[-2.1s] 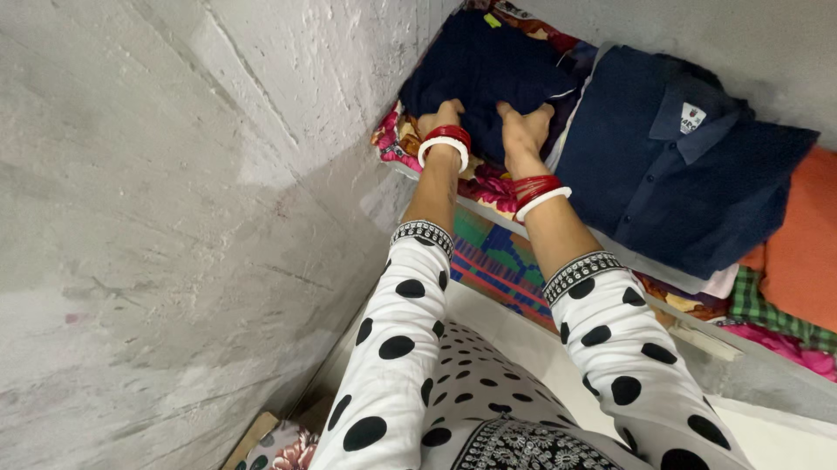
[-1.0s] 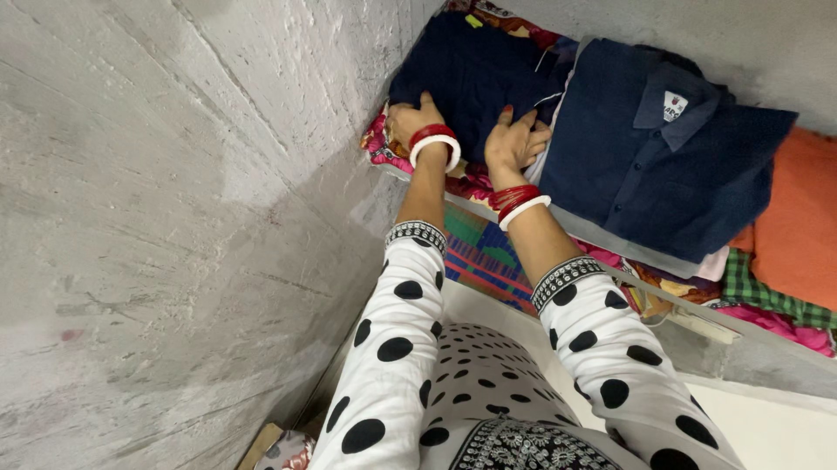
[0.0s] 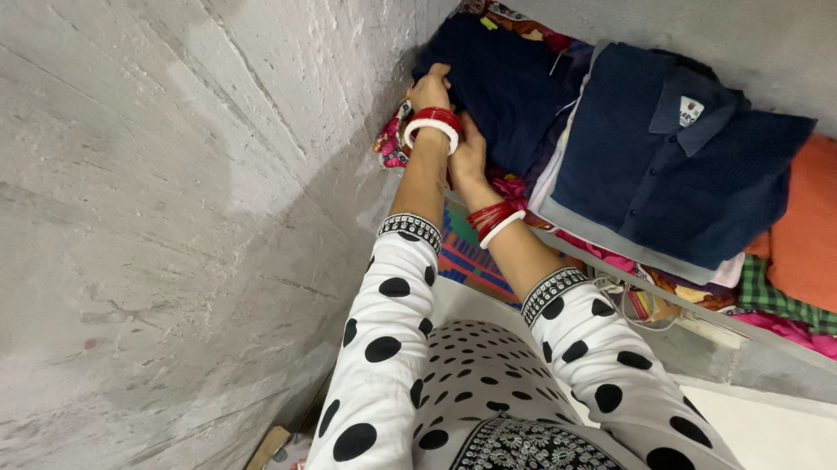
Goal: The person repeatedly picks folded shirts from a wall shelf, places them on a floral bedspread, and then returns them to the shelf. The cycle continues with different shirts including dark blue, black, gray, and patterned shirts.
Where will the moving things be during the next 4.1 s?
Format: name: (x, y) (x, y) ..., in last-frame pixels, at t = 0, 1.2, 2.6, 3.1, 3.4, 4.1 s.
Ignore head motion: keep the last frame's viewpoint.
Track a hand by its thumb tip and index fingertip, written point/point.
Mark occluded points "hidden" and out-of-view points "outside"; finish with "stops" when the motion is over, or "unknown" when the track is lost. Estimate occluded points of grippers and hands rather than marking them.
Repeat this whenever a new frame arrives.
folded navy garment with yellow tag: (497, 85) (489, 76) (489, 80) (493, 85) (496, 97) (484, 157)
left hand: (442, 67)/(445, 88) (445, 90)/(467, 90) (471, 86)/(454, 67) (472, 91)/(457, 74) (477, 102)/(461, 85) (461, 157)/(439, 142)
right hand: (449, 124)/(457, 105) (509, 107)/(507, 108) unknown

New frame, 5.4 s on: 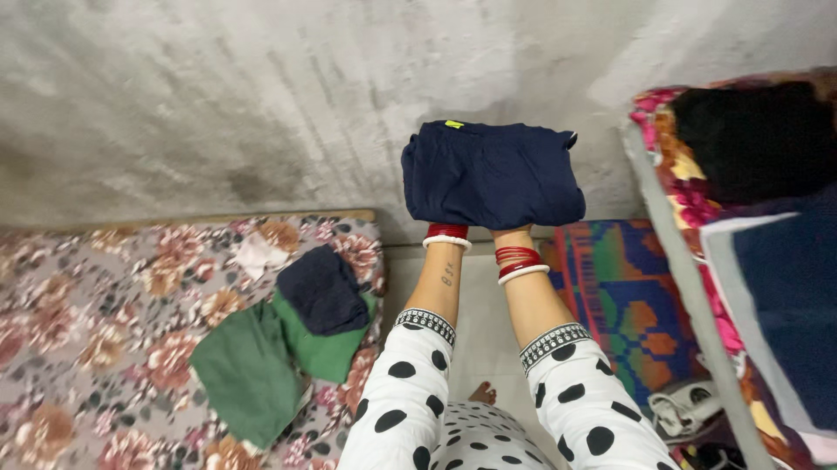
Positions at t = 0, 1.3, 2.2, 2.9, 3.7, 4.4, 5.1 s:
folded navy garment with yellow tag: (492, 175) hidden hidden (269, 363) stops

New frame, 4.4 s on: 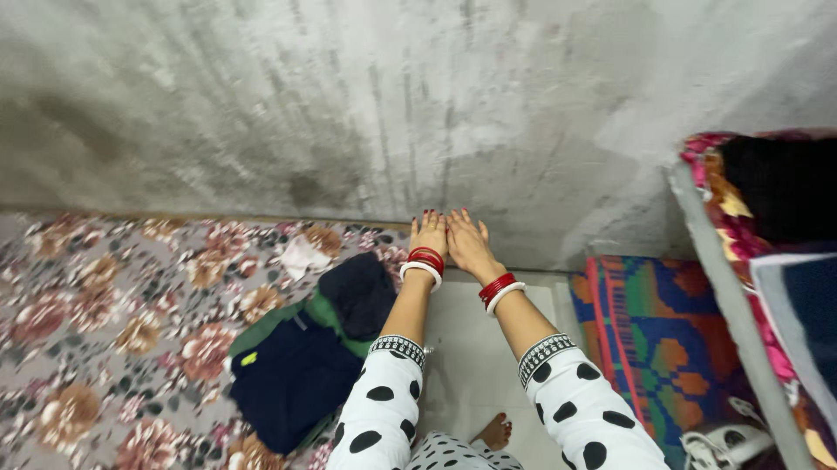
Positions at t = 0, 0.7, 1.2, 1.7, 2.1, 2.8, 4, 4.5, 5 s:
black garment: (785, 188) (785, 188) (785, 188) (785, 188) (785, 188) outside outside outside (833, 198)
left hand: (445, 229)/(441, 213) (629, 196)/(632, 176) (745, 203)/(762, 184) (790, 197)/(818, 184) (820, 198)/outside outside outside outside (826, 176)/(833, 179)
right hand: (450, 231)/(449, 216) (637, 200)/(641, 183) (762, 207)/(775, 191) (808, 198)/(830, 188) (821, 200)/outside outside outside outside outside

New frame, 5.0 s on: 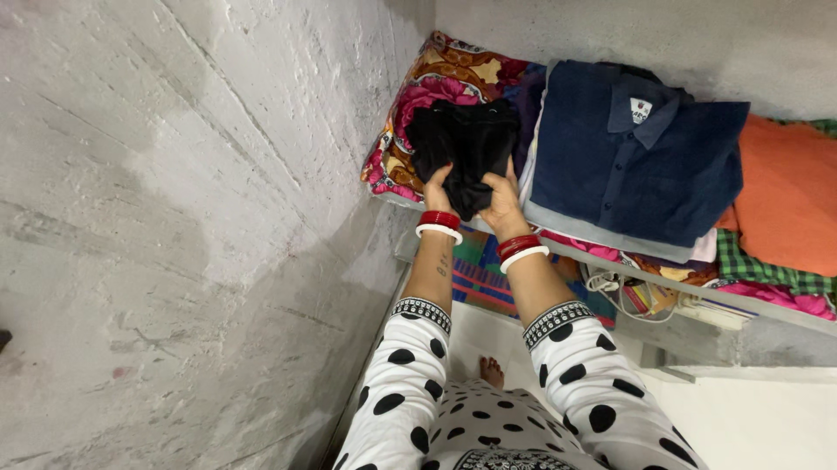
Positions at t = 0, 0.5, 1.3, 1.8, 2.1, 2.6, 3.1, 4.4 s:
black garment: (464, 151) (452, 168) (400, 208) (392, 227) (401, 242) (399, 278) (383, 329) outside
left hand: (448, 165)/(451, 155) (442, 181)/(451, 174) (393, 214)/(394, 197) (382, 232)/(387, 216) (386, 247)/(386, 228) (386, 288)/(373, 265) (370, 337)/(354, 315) outside
right hand: (480, 179)/(495, 139) (465, 200)/(482, 153) (420, 237)/(430, 177) (418, 253)/(419, 192) (425, 264)/(420, 203) (426, 293)/(417, 233) (409, 339)/(393, 279) outside

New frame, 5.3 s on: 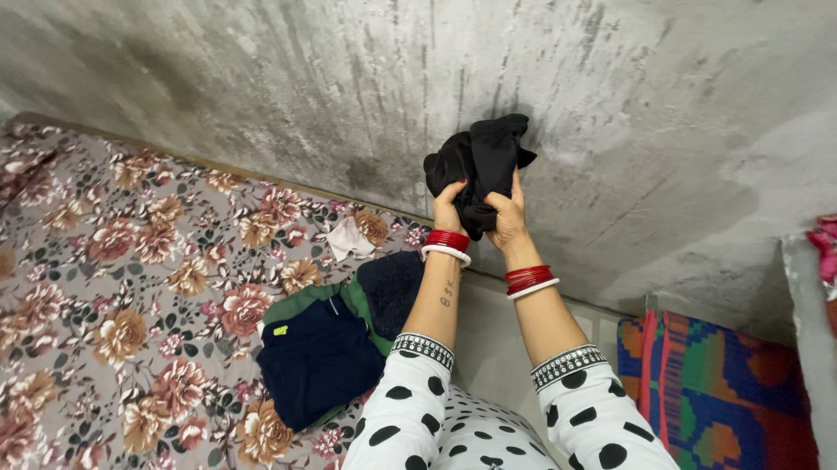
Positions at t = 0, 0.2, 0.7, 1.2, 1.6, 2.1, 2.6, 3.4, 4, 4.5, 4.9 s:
black garment: (479, 170) (458, 170) (414, 177) (391, 195) (367, 215) (327, 249) (290, 282) (281, 291) (300, 310) (302, 309) (308, 324)
left hand: (460, 181)/(467, 173) (442, 182)/(448, 174) (403, 193)/(410, 187) (381, 214)/(384, 208) (358, 234)/(361, 228) (323, 266)/(315, 257) (293, 297)/(287, 285) (292, 307)/(287, 300) (320, 331)/(303, 327) (321, 339)/(289, 338) (332, 324)/(320, 311)
right hand: (486, 198)/(504, 154) (467, 197)/(480, 151) (430, 204)/(433, 156) (410, 219)/(407, 173) (389, 238)/(379, 190) (353, 267)/(338, 220) (317, 298)/(303, 254) (308, 307)/(302, 270) (325, 328)/(326, 294) (329, 323)/(338, 296) (325, 319)/(319, 307)

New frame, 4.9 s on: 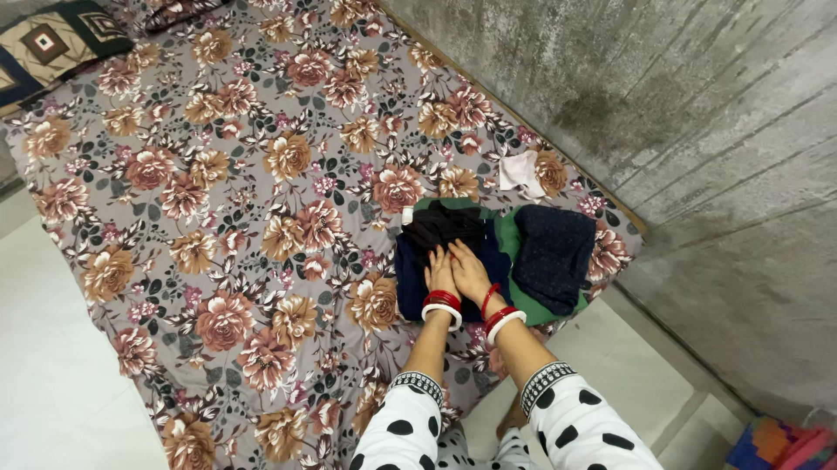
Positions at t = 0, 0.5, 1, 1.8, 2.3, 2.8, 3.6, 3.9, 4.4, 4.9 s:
left hand: (456, 265)/(449, 246) (468, 251)/(464, 229) (494, 242)/(495, 217) (615, 239)/(626, 210) (728, 268)/(748, 239) outside outside outside outside outside
right hand: (454, 258)/(450, 242) (474, 253)/(473, 231) (506, 245)/(505, 222) (635, 250)/(644, 221) (759, 286)/(778, 256) outside outside outside outside outside

